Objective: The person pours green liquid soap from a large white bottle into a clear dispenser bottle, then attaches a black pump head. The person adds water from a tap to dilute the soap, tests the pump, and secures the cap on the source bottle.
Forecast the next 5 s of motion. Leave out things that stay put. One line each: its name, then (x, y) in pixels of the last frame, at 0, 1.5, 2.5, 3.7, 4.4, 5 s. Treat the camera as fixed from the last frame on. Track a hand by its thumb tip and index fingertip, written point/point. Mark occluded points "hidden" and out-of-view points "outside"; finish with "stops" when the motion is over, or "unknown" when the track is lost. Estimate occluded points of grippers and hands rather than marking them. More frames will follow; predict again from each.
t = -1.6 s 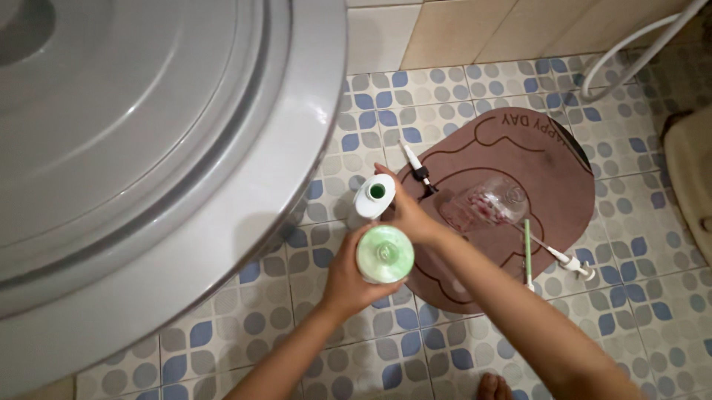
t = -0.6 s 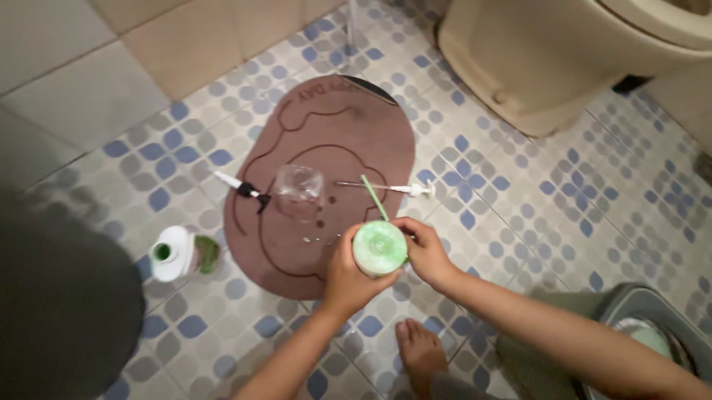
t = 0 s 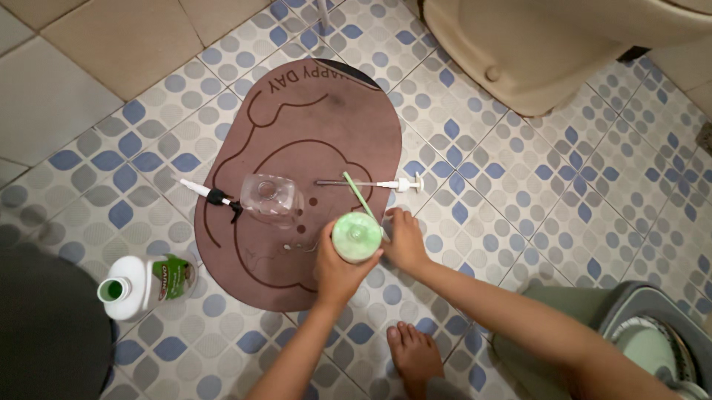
round soap bottle with pale green top: (357, 238) (267, 265) (264, 229) (270, 236) (288, 223) (291, 220)
black pump head with white stem: (215, 197) (215, 197) (215, 197) (307, 162) (324, 136) (305, 172)
left hand: (380, 253)/(339, 221) (296, 267)/(240, 251) (295, 230)/(237, 216) (302, 236)/(236, 222) (322, 228)/(244, 206) (329, 232)/(248, 198)
right hand: (379, 239)/(389, 214) (304, 228)/(331, 171) (306, 210)/(304, 211) (372, 134)/(380, 121) (413, 56)/(426, 51) (405, 65)/(421, 60)

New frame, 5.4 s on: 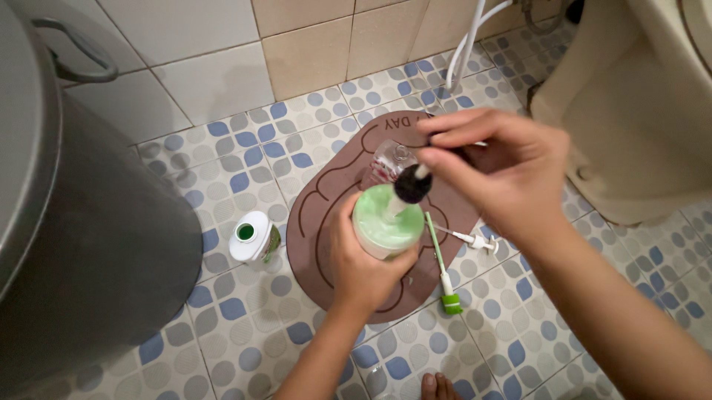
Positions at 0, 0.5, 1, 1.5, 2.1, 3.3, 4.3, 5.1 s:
round soap bottle with pale green top: (387, 223) (380, 218) (381, 217) (377, 211) (370, 208) (367, 210) (316, 227) (312, 234)
black pump head with white stem: (413, 183) (389, 189) (385, 193) (380, 179) (375, 170) (374, 152) (290, 172) (324, 136)
left hand: (414, 240)/(361, 193) (409, 235)/(356, 188) (409, 236)/(355, 187) (408, 230)/(352, 180) (402, 229)/(349, 175) (398, 233)/(341, 180) (347, 243)/(275, 204) (347, 246)/(272, 213)
right hand: (432, 156)/(441, 141) (397, 173)/(399, 153) (392, 180)/(389, 162) (387, 185)/(388, 135) (383, 169)/(400, 96) (387, 148)/(405, 94) (317, 152)/(323, 79) (336, 107)/(351, 51)

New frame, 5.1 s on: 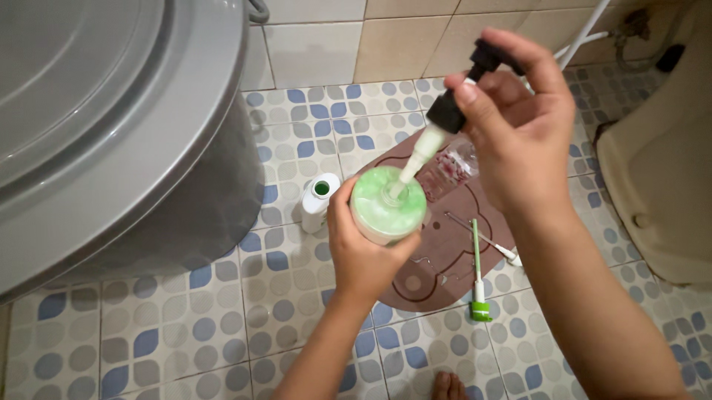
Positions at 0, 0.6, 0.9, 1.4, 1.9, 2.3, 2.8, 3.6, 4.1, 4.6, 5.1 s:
round soap bottle with pale green top: (387, 206) (380, 223) (370, 228) (348, 250) (318, 244) (302, 244) (290, 248) (385, 253) (382, 250) (373, 251) (332, 268)
white oval bottle with green label: (319, 201) (319, 201) (319, 201) (319, 201) (319, 201) (319, 201) (319, 201) (319, 201) (319, 201) (319, 201) (323, 219)
black pump head with white stem: (448, 112) (441, 138) (390, 171) (369, 178) (370, 183) (359, 186) (342, 190) (378, 180) (360, 185) (366, 171) (366, 171)
left hand: (415, 226)/(357, 177) (407, 239)/(354, 199) (397, 245)/(342, 207) (376, 260)/(320, 227) (347, 257)/(290, 226) (331, 255)/(276, 222) (317, 262)/(263, 225) (410, 264)/(364, 232) (405, 259)/(362, 230) (397, 261)/(353, 231) (362, 276)/(305, 251)
right hand: (462, 89)/(489, 41) (457, 123)/(451, 128) (425, 153)/(419, 160) (408, 156)/(398, 161) (403, 166)/(393, 172) (385, 171)/(380, 179) (369, 178)/(365, 183) (396, 187)/(394, 195) (373, 187)/(373, 208) (375, 199)/(391, 221) (328, 242)/(315, 201)

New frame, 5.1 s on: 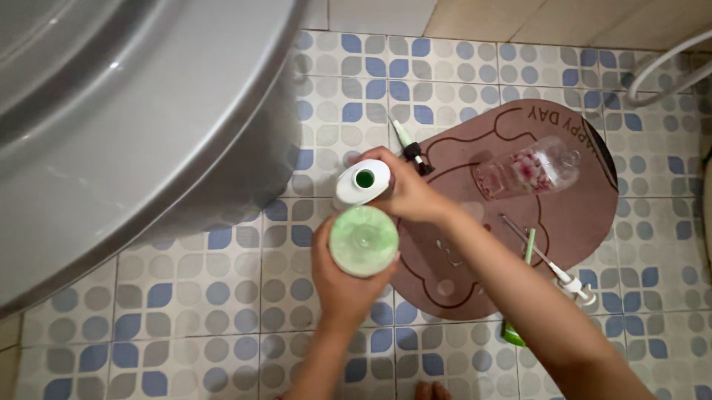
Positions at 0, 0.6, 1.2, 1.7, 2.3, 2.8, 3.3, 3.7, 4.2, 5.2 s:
round soap bottle with pale green top: (364, 241) (353, 217) (380, 198) (398, 183) (409, 171) (415, 167) (431, 166) (448, 163) (475, 147) (479, 150)
white oval bottle with green label: (363, 184) (431, 199) (464, 191) (472, 182) (477, 175) (478, 175) (483, 176) (487, 173) stops
left hand: (395, 257)/(337, 217) (375, 245)/(326, 177) (387, 229)/(370, 142) (395, 214)/(402, 121) (388, 210)/(421, 106) (389, 216)/(430, 109) (392, 208)/(446, 104) (402, 192)/(461, 93) (419, 156)/(489, 66) (423, 157)/(486, 74)
right hand: (364, 208)/(357, 159) (425, 213)/(437, 170) (444, 203)/(474, 159) (439, 193)/(485, 150) (443, 186)/(490, 146) (443, 184)/(492, 144) (445, 181)/(496, 143) (441, 180)/(500, 142) stops

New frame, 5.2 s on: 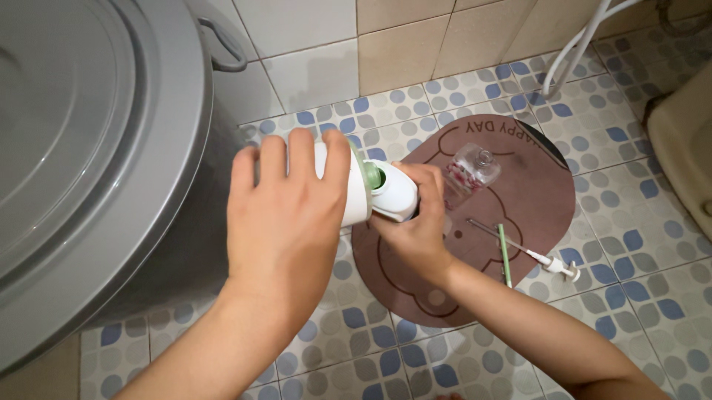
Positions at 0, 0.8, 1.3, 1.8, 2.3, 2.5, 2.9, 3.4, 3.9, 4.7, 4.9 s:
round soap bottle with pale green top: (347, 184) (345, 194) (336, 211) (333, 213) (333, 214) (334, 210) (346, 200) (348, 200) (331, 220) (336, 234) (336, 237)
white oval bottle with green label: (393, 192) (392, 197) (390, 202) (391, 200) (392, 201) (393, 200) (397, 197) (396, 198) (390, 203) (390, 210) (391, 209)
left hand: (312, 199)/(327, 136) (317, 215)/(328, 148) (341, 247)/(320, 172) (346, 250)/(312, 174) (343, 251)/(314, 173) (340, 246)/(318, 172) (326, 239)/(329, 156) (323, 233)/(328, 156) (349, 250)/(309, 178) (360, 258)/(308, 199) (360, 262)/(306, 200)
right hand: (369, 209)/(397, 169) (369, 212)/(396, 174) (371, 213)/(395, 178) (373, 213)/(397, 177) (371, 213)/(397, 178) (371, 213)/(399, 177) (375, 210)/(401, 174) (375, 212)/(400, 176) (369, 216)/(394, 180) (375, 219)/(398, 184) (373, 219)/(399, 186)

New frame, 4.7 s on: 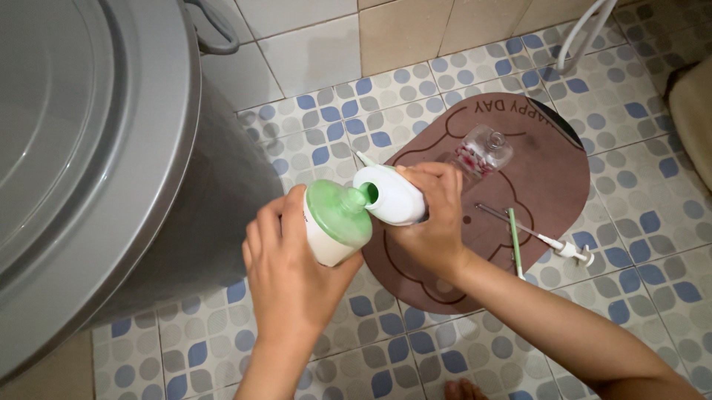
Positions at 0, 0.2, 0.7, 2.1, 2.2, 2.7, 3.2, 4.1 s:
round soap bottle with pale green top: (335, 223) (334, 226) (338, 228) (314, 213) (333, 202) outside hidden hidden
white oval bottle with green label: (393, 197) (393, 196) (410, 169) (284, 165) (284, 165) (284, 165) hidden hidden
left hand: (360, 248)/(303, 186) (360, 251)/(301, 188) (374, 249)/(313, 194) (346, 239)/(292, 180) (366, 237)/(311, 168) outside unknown
right hand: (377, 206)/(400, 170) (375, 207)/(402, 171) (383, 194)/(423, 146) (360, 186)/(368, 139) (381, 189)/(391, 138) outside unknown

